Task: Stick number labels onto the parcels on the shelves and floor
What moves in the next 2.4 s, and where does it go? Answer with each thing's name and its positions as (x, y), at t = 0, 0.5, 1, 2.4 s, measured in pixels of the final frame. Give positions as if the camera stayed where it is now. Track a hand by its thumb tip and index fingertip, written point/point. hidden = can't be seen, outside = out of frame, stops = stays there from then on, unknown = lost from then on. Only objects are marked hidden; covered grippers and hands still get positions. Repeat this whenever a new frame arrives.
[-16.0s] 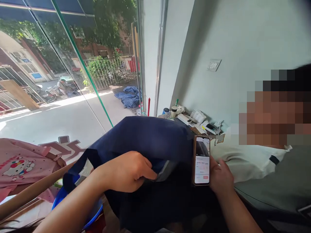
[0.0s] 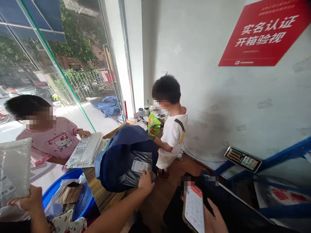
smartphone: (194, 207) (169, 173) (154, 152) hidden
navy blue tote bag: (125, 155) (125, 155) (125, 155) (135, 155)
gray plastic parcel: (138, 168) (129, 169) (119, 171) (136, 164)

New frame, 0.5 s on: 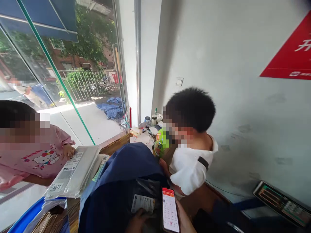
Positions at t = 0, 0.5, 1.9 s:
smartphone: (183, 222) (161, 180) hidden
navy blue tote bag: (124, 184) (124, 184) (136, 182)
gray plastic parcel: (127, 199) (114, 203) (137, 194)

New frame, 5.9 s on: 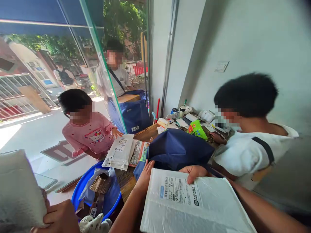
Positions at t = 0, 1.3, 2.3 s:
white bubble mailer numbered 3014: (192, 204) (174, 154) (165, 147)
left hand: (129, 176)/(132, 184) (174, 186)/(175, 172) (167, 174)/(171, 167)
right hand: (188, 183)/(176, 182) (187, 150)/(182, 142) (173, 141)/(167, 136)

